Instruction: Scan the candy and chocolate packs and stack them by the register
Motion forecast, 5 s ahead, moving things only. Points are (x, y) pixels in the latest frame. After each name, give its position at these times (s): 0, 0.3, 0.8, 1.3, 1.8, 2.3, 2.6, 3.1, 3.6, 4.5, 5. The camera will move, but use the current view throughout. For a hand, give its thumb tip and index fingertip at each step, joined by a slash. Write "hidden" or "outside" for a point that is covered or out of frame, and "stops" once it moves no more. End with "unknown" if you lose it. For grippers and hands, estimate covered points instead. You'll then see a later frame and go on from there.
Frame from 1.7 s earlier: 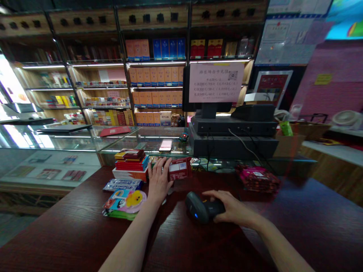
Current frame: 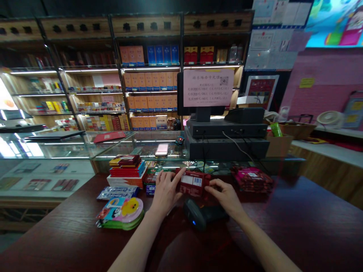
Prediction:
red and teal chocolate pack: (192, 184) (193, 184) (194, 179) (197, 173) (194, 176) (194, 175) (196, 174) (218, 169) (253, 168) (255, 168) (253, 170)
left hand: (179, 190)/(184, 168) (181, 191)/(184, 168) (179, 191)/(184, 167) (186, 190)/(184, 168) (185, 187)/(183, 171) (183, 184)/(181, 169) (185, 185)/(189, 174) (204, 185)/(209, 168) (237, 186)/(239, 162) (250, 185)/(245, 163) (248, 185)/(243, 166)
right hand: (206, 187)/(207, 188) (205, 186)/(205, 188) (204, 185)/(206, 186) (210, 178)/(208, 178) (207, 181)/(208, 175) (204, 188)/(206, 174) (212, 185)/(209, 173) (236, 181)/(232, 169) (272, 180)/(269, 166) (271, 178)/(265, 165) (268, 178)/(261, 167)

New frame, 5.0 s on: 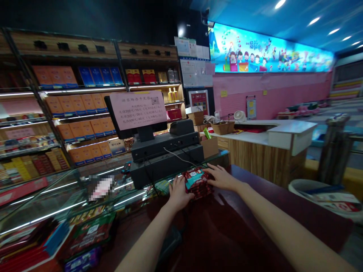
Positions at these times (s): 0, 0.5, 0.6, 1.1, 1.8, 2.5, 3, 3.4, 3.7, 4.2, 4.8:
red and green chocolate pack: (92, 230) (92, 230) (92, 230) (92, 230) (92, 230) (92, 230) (92, 230) (92, 230) (91, 234) (103, 227) (113, 224)
left hand: (193, 196)/(187, 177) (190, 193)/(187, 178) (190, 193)/(187, 178) (190, 193)/(185, 178) (170, 207)/(170, 188) (106, 237)/(114, 221) (75, 247)/(86, 238) (65, 251)/(79, 241) (65, 251)/(78, 243) (64, 250)/(82, 237) (83, 241)/(95, 236)
right hand: (207, 181)/(202, 171) (207, 181)/(202, 172) (207, 181)/(202, 172) (207, 180)/(202, 171) (198, 188)/(190, 177) (142, 223)/(134, 211) (110, 236)/(101, 227) (103, 242)/(102, 239) (99, 241)/(102, 240) (118, 224)/(121, 226) (125, 230)/(122, 226)

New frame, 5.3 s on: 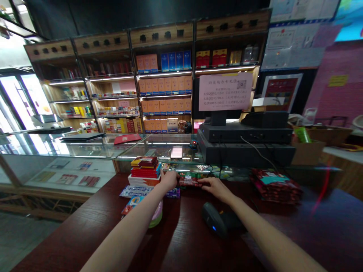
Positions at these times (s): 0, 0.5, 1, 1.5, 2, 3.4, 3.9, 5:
black handheld barcode scanner: (220, 221) (220, 221) (220, 221) (220, 221) (220, 221) (220, 221) (220, 221) (216, 207)
red and green chocolate pack: (189, 180) (199, 175) (212, 180) (215, 183) (213, 186) (209, 185) (203, 181) (195, 176)
left hand: (174, 180)/(180, 181) (178, 178)/(188, 171) (193, 187)/(200, 180) (197, 186)/(199, 186) (199, 183)/(197, 178) (203, 196)/(201, 173) (195, 191)/(194, 172) (186, 186)/(186, 168)
right hand: (202, 187)/(196, 182) (215, 185)/(209, 178) (231, 189)/(224, 184) (233, 187)/(229, 186) (230, 184)/(229, 184) (226, 180)/(224, 176) (228, 192)/(222, 180) (229, 219)/(216, 200)

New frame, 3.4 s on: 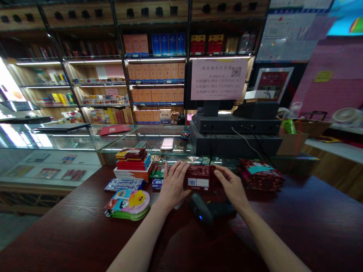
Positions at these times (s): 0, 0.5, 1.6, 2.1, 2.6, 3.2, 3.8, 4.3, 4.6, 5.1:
black handheld barcode scanner: (209, 209) (209, 209) (204, 197) (203, 196) (203, 196) (203, 204) stops
red and green chocolate pack: (197, 177) (192, 172) (184, 167) (183, 167) (183, 168) (183, 167) (188, 169) (197, 176) stops
left hand: (191, 187)/(190, 165) (183, 183)/(183, 163) (175, 177)/(175, 160) (174, 177)/(175, 159) (174, 177)/(174, 160) (174, 177)/(174, 159) (179, 179)/(179, 161) (186, 183)/(189, 165) (185, 183)/(188, 164) (187, 184)/(186, 161)
right hand: (215, 171)/(213, 167) (216, 183)/(211, 171) (215, 208)/(204, 191) (212, 208)/(203, 191) (214, 209)/(204, 193) (219, 217)/(204, 196) (214, 180)/(210, 176) (209, 178)/(208, 176) (210, 178)/(210, 180) (210, 176)/(210, 177)

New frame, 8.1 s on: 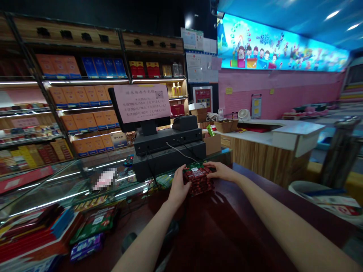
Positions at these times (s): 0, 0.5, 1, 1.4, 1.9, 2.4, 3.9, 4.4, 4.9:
red and green chocolate pack: (97, 222) (97, 222) (97, 222) (97, 222) (97, 222) (97, 222) (96, 220) (97, 216) (91, 210)
left hand: (188, 183)/(186, 165) (188, 184)/(185, 167) (181, 189)/(180, 170) (162, 200)/(164, 182) (120, 217)/(127, 201) (84, 233)/(96, 217) (75, 230)/(88, 221) (71, 230)/(89, 215) (63, 226)/(79, 209)
right hand: (207, 177)/(202, 165) (207, 178)/(202, 166) (206, 177)/(202, 165) (188, 183)/(185, 174) (156, 200)/(152, 193) (120, 219)/(114, 213) (107, 224)/(108, 215) (109, 217)/(110, 212) (105, 213)/(104, 207)

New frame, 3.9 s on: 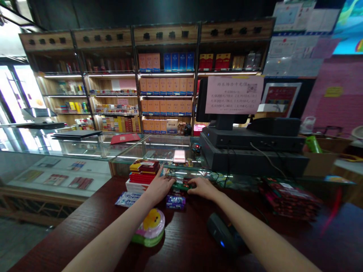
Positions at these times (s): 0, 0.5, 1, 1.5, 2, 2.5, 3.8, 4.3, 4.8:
black handheld barcode scanner: (225, 236) (225, 236) (225, 236) (225, 236) (225, 236) (225, 236) (219, 229) (217, 221) (217, 210)
red and green chocolate pack: (180, 185) (181, 183) (184, 176) (199, 175) (215, 188) (211, 191) (196, 184) (192, 182) (191, 183)
left hand: (170, 184)/(176, 182) (168, 183)/(177, 179) (172, 178)/(181, 172) (189, 188)/(191, 173) (201, 202)/(203, 176) (197, 205)/(200, 178) (185, 195)/(188, 174) (180, 194)/(183, 173) (179, 195)/(183, 174)
right hand: (188, 193)/(186, 185) (189, 187)/(187, 184) (192, 184)/(190, 178) (213, 186)/(211, 178) (234, 199)/(229, 191) (230, 204)/(223, 196) (247, 249)/(226, 218) (242, 239)/(227, 220) (240, 227)/(227, 212)

